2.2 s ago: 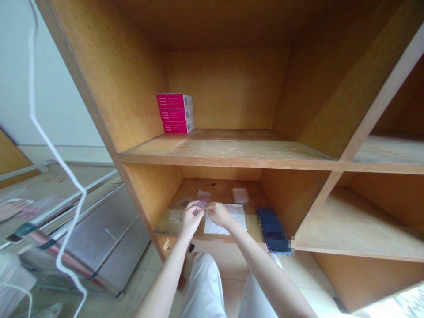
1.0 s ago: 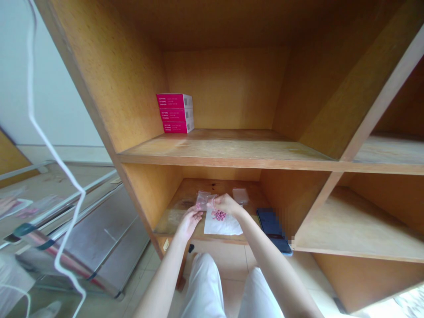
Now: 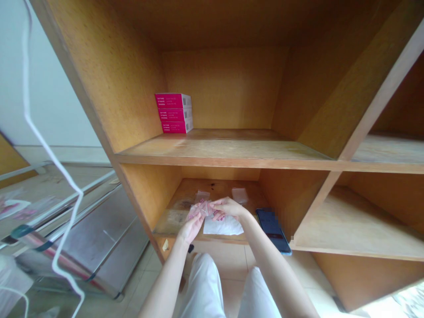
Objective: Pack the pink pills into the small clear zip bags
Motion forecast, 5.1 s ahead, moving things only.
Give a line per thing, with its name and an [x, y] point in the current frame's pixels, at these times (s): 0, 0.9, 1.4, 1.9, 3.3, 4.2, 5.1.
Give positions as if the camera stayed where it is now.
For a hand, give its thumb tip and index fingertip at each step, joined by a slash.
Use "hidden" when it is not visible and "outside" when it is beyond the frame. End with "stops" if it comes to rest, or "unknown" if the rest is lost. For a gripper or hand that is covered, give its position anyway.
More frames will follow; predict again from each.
small clear zip bag: [202, 209] [203, 209] [207, 210] [215, 208] [219, 209] [206, 210] [201, 208]
left hand: [200, 213]/[200, 204] [201, 213]/[200, 205] [209, 214]/[208, 205] [221, 213]/[219, 205] [222, 213]/[223, 202] [209, 212]/[207, 202] [203, 210]/[199, 199]
right hand: [211, 206]/[208, 209] [235, 204]/[231, 196] [235, 205]/[230, 198] [235, 203]/[227, 199] [234, 204]/[226, 199] [234, 206]/[227, 200] [208, 212]/[208, 206]

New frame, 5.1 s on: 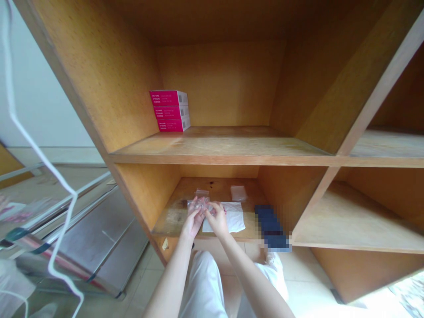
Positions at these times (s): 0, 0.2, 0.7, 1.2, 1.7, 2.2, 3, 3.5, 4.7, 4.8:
small clear zip bag: [199, 207] [200, 205] [204, 201] [208, 208] [208, 210] stops
left hand: [201, 208]/[198, 198] [202, 209]/[198, 197] [203, 209]/[203, 201] [195, 203]/[204, 201] [206, 209]/[206, 207] stops
right hand: [207, 210]/[206, 204] [208, 209]/[207, 201] [217, 201]/[216, 195] [221, 200]/[218, 196] [214, 201]/[215, 205] [214, 204]/[216, 210] [213, 207]/[214, 212] [212, 208]/[212, 211] [209, 209]/[206, 213] [209, 207]/[207, 212]

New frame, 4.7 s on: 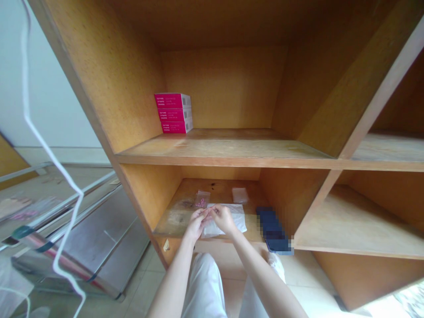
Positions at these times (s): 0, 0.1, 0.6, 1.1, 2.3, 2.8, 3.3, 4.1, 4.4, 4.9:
small clear zip bag: [209, 215] [209, 214] [210, 213] [213, 208] [233, 188] [236, 190] [239, 193] stops
left hand: [208, 212]/[208, 211] [207, 211]/[208, 209] [206, 210]/[206, 209] [209, 211]/[211, 209] [205, 207]/[209, 206] [205, 208]/[208, 206] [205, 208]/[208, 206] [204, 209]/[206, 207] [206, 206]/[205, 202] [205, 204]/[206, 203]
right hand: [211, 210]/[208, 214] [211, 208]/[209, 213] [213, 205]/[211, 211] [219, 197]/[216, 206] [237, 191]/[236, 187] unknown

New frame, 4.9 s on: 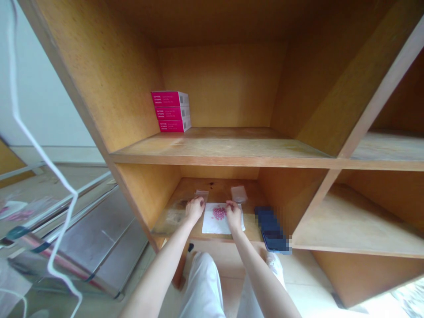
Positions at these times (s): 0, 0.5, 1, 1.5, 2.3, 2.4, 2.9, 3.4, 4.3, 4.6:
small clear zip bag: [200, 197] [201, 196] [200, 194] [202, 207] [201, 208] [201, 208] [198, 207] stops
left hand: [203, 204]/[204, 203] [201, 200]/[203, 200] [193, 196]/[190, 196] [193, 206]/[192, 207] [200, 211]/[202, 214] stops
right hand: [229, 207]/[227, 202] [229, 207]/[227, 202] [229, 207]/[227, 203] [229, 207]/[224, 204] [208, 207]/[206, 208] [207, 207]/[204, 210] [206, 209]/[202, 214] [205, 209]/[203, 214] stops

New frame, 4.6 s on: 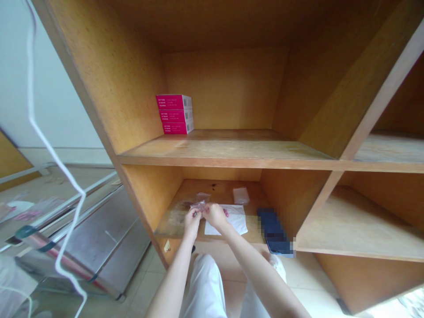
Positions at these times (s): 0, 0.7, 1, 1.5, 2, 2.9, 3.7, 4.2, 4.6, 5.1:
left hand: [202, 212]/[202, 213] [201, 212]/[201, 214] [201, 212]/[201, 214] [200, 211]/[200, 210] [200, 211]/[198, 206] [201, 211]/[201, 204] [209, 217]/[208, 204] [205, 215]/[204, 200] [204, 214]/[203, 205] [202, 212]/[199, 205]
right hand: [205, 212]/[205, 214] [209, 205]/[210, 205] [208, 208]/[204, 209] [208, 205]/[205, 209] [208, 206]/[205, 202] [208, 214]/[206, 211] [205, 209]/[201, 209] [205, 214]/[201, 212] [203, 216]/[201, 215] [212, 204]/[210, 206]

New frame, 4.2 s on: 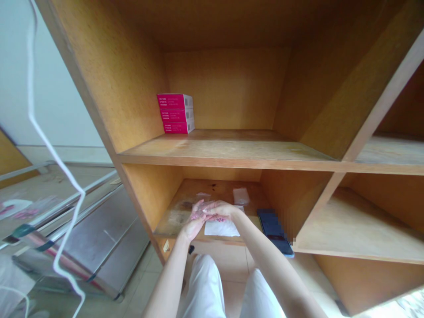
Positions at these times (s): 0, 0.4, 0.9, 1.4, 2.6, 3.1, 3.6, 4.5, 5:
small clear zip bag: [200, 210] [200, 211] [202, 208] [201, 208] [209, 210] [218, 209] [219, 209] [206, 210] [204, 210]
left hand: [205, 215]/[204, 200] [204, 214]/[203, 205] [202, 212]/[200, 205] [202, 212]/[199, 205] [210, 212]/[208, 204] [225, 215]/[222, 207] [226, 214]/[224, 207] [210, 214]/[207, 206] [208, 214]/[205, 206]
right hand: [205, 214]/[201, 212] [203, 216]/[201, 215] [212, 204]/[210, 206] [236, 199]/[230, 193] [236, 202]/[228, 198] [233, 201]/[225, 200] [235, 202]/[225, 200] [238, 203]/[227, 201] [239, 202]/[228, 199]

